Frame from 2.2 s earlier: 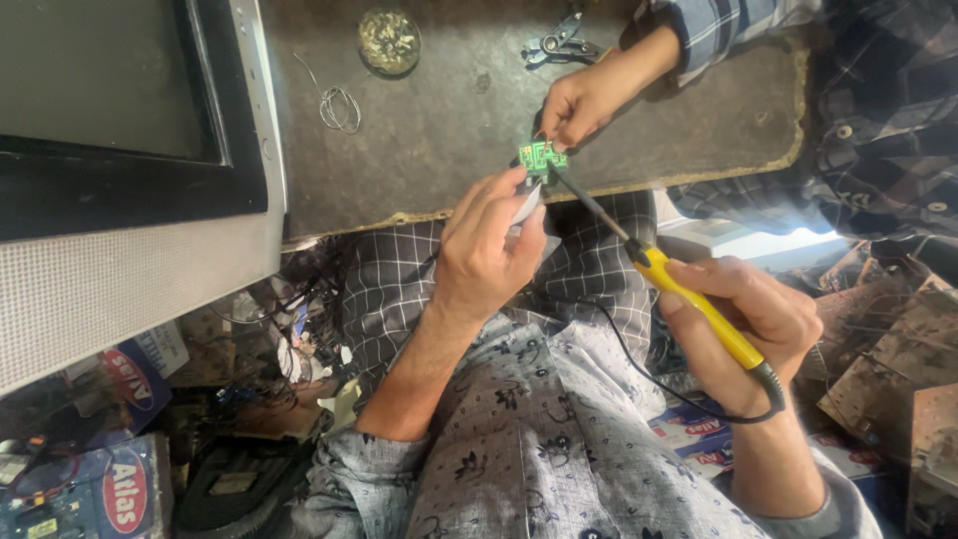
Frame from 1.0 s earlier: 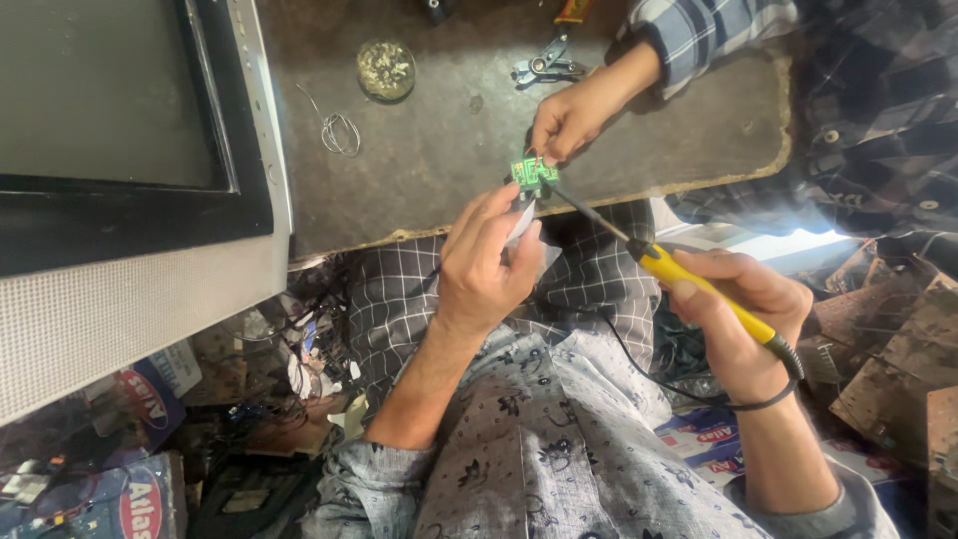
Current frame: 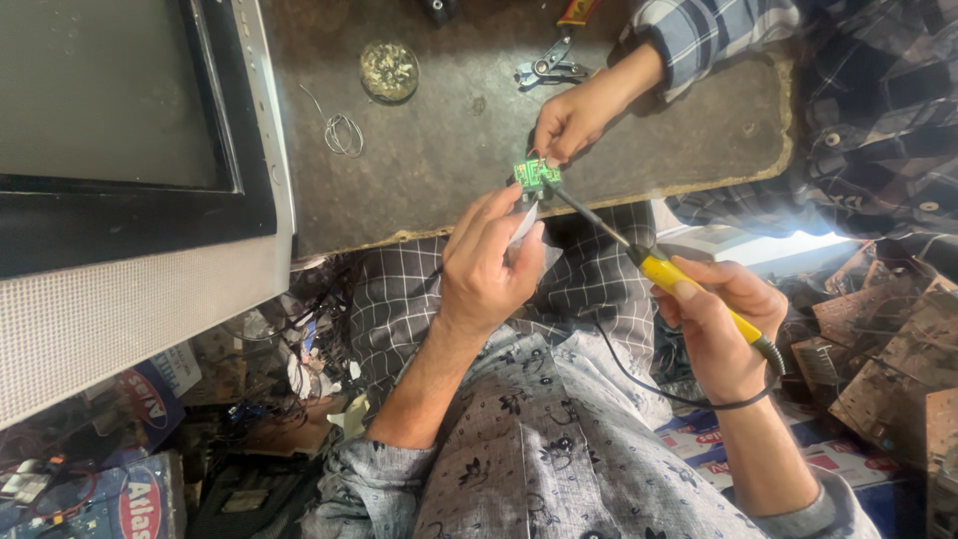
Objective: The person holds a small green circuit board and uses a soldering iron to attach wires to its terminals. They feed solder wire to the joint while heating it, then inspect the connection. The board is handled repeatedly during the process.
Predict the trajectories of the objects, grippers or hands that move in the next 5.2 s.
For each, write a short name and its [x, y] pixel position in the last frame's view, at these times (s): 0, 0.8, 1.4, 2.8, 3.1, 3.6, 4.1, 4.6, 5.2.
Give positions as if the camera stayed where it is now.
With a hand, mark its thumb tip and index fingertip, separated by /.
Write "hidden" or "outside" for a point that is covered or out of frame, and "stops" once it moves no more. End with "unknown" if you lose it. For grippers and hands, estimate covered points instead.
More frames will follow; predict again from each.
yellow soldering iron: [662, 273] [655, 279] [642, 286] [663, 319] [712, 304] [681, 284] [664, 281] [659, 279] [661, 274]
small white solder wire spool: [522, 226] [524, 224] [514, 221] hidden [408, 287] [518, 217] stops
left hand: [535, 225]/[521, 215] [535, 225]/[520, 215] [527, 225]/[513, 216] [225, 472]/[209, 472] [415, 314]/[408, 296] [527, 227]/[509, 220] [527, 218]/[512, 201] [527, 217]/[512, 208] [527, 217]/[513, 213]
right hand: [688, 289]/[679, 267] [678, 295]/[670, 273] [663, 297]/[656, 282] [685, 335]/[678, 322] [735, 317]/[736, 306] [703, 297]/[705, 282] [684, 291]/[687, 273] stops

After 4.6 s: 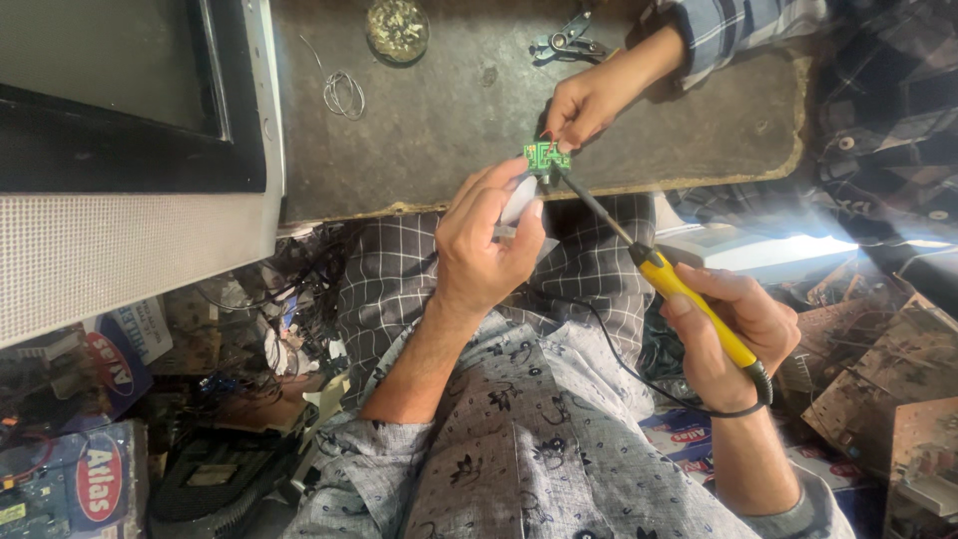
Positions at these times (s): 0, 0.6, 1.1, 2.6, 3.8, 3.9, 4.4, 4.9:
yellow soldering iron: [662, 277] [664, 272] [659, 273] [679, 255] [664, 265] [664, 264] [668, 260] [664, 257]
right hand: [681, 289]/[688, 269] [684, 288]/[692, 267] [677, 288]/[685, 267] [702, 267]/[695, 254] [689, 277]/[680, 263] [690, 277]/[679, 262] [688, 269]/[686, 252] [677, 279]/[675, 251]

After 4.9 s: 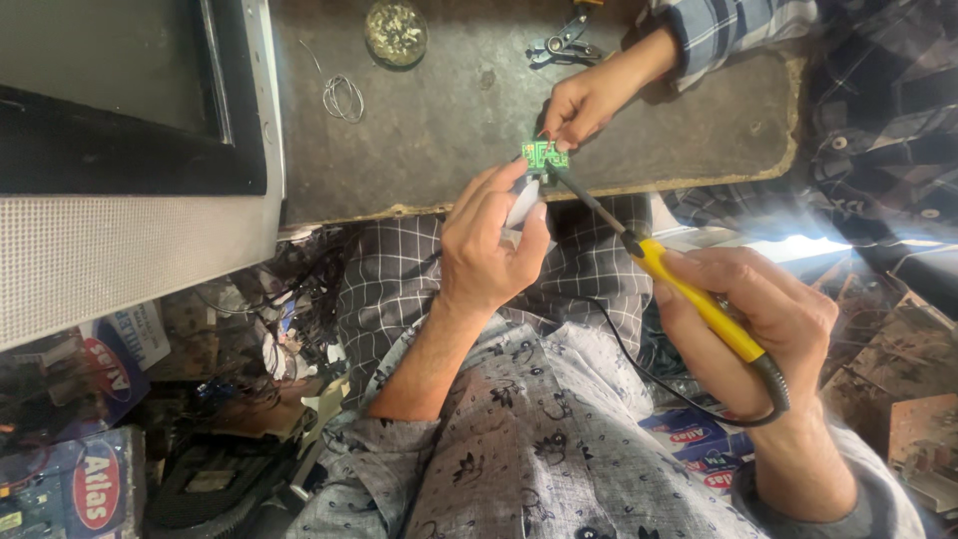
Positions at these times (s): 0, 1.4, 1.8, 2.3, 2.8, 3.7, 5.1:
yellow soldering iron: [662, 265] [713, 374] [726, 319] [689, 295] [671, 285] [663, 271] [661, 279]
small white solder wire spool: [522, 204] [180, 413] [492, 230] [536, 204] [535, 202] [542, 201] [532, 206]
left hand: [538, 205]/[518, 201] [201, 412]/[194, 401] [503, 241]/[501, 217] [553, 204]/[542, 192] [554, 202]/[539, 194] [559, 203]/[545, 195] [542, 211]/[536, 198]
right hand: [674, 287]/[672, 259] [738, 392]/[749, 365] [738, 342]/[755, 318] [703, 305]/[714, 289] [686, 294]/[694, 279] [680, 292]/[682, 272] [678, 299]/[681, 280]

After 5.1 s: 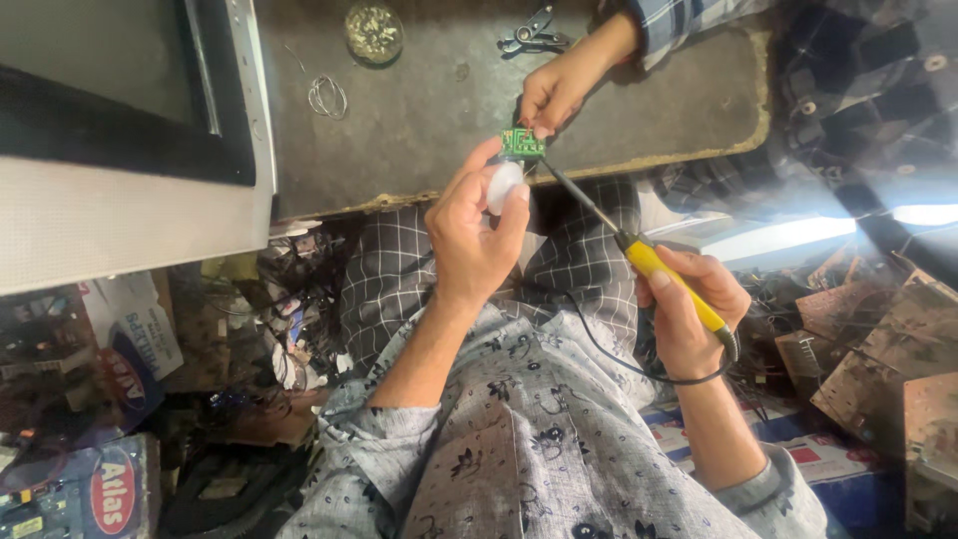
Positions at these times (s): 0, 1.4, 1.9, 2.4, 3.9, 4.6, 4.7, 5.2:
yellow soldering iron: [641, 256] [649, 283] [639, 276] [626, 272] [603, 261] stops
small white solder wire spool: [504, 187] [461, 175] [487, 177] [472, 179] stops
left hand: [515, 191]/[508, 179] [473, 176]/[475, 151] [501, 179]/[493, 138] [486, 175]/[488, 147] [488, 176]/[485, 143] [490, 179]/[487, 163] stops
right hand: [659, 275]/[661, 255] [663, 299]/[675, 284] [652, 293]/[664, 276] [641, 285]/[652, 268] [617, 277]/[625, 260] stops

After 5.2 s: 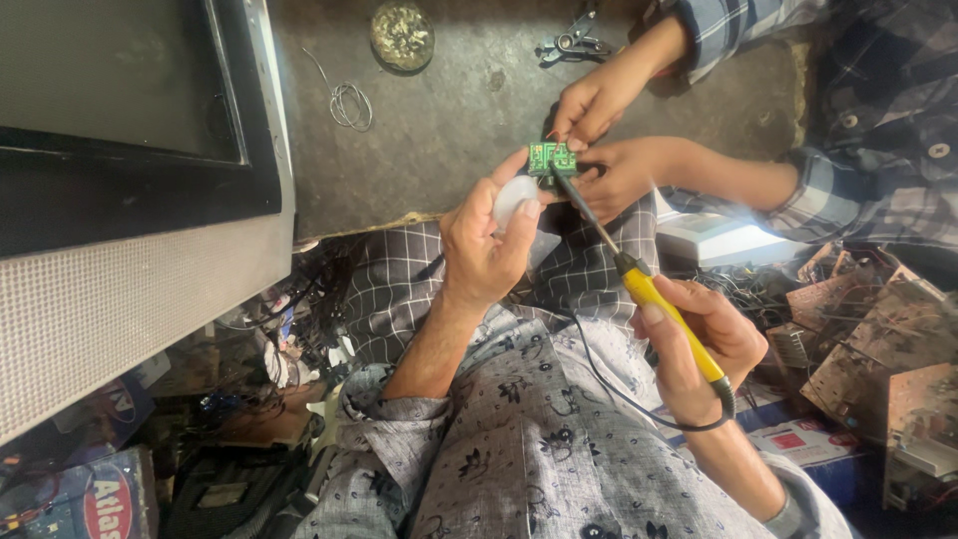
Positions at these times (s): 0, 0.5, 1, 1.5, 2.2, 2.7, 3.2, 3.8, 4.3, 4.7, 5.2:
yellow soldering iron: [638, 284] [639, 283] [636, 283] [631, 287] [633, 288] [649, 325] [650, 351] [584, 194] [496, 134] [490, 133] [709, 305]
small white solder wire spool: [515, 199] [512, 198] [510, 197] [506, 197] [502, 199] [447, 246] [221, 475] [386, 90] [381, 92] [382, 90] [465, 198]
left hand: [530, 199]/[525, 177] [527, 198]/[524, 173] [523, 199]/[521, 175] [520, 199]/[518, 182] [509, 207]/[510, 201] [444, 267]/[450, 238] [246, 453]/[239, 452] [403, 89]/[404, 108] [403, 87]/[406, 114] [405, 85]/[406, 107] [475, 194]/[485, 181]
right hand: [655, 304]/[658, 285] [656, 305]/[659, 283] [652, 303]/[656, 283] [645, 307]/[654, 285] [651, 308]/[657, 287] [671, 344]/[672, 324] [677, 364]/[682, 337] [603, 215]/[614, 193] [505, 156]/[509, 124] [498, 147]/[503, 121] [724, 317]/[742, 300]

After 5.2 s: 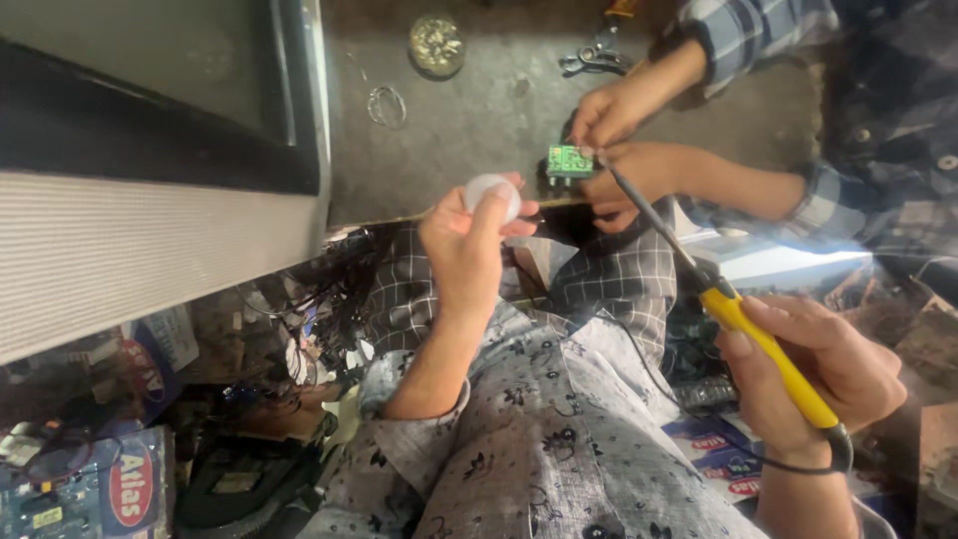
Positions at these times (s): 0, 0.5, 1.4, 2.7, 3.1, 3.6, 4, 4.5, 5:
yellow soldering iron: [720, 304] [679, 301] [655, 280] [662, 271] [658, 279] [652, 272] [651, 272] [677, 256] [699, 354]
small white solder wire spool: [489, 196] [526, 197] [523, 197] [527, 198] [525, 202] [523, 204] [524, 204] [522, 203] hidden
small green circuit board: [569, 162] [569, 163] [570, 162] [569, 160] [569, 161] [571, 162] [572, 160] [573, 164] [574, 183]
left hand: [499, 192]/[509, 182] [539, 196]/[540, 164] [537, 195]/[540, 175] [544, 199]/[543, 172] [539, 202]/[540, 172] [538, 203]/[537, 180] [538, 201]/[537, 177] [534, 205]/[535, 178] [215, 467]/[241, 446]
right hand: [734, 315]/[753, 300] [695, 311]/[709, 299] [671, 288]/[678, 272] [683, 284]/[681, 268] [676, 292]/[677, 275] [664, 294]/[673, 271] [660, 300]/[666, 272] [682, 263]/[687, 242] [722, 366]/[722, 339]

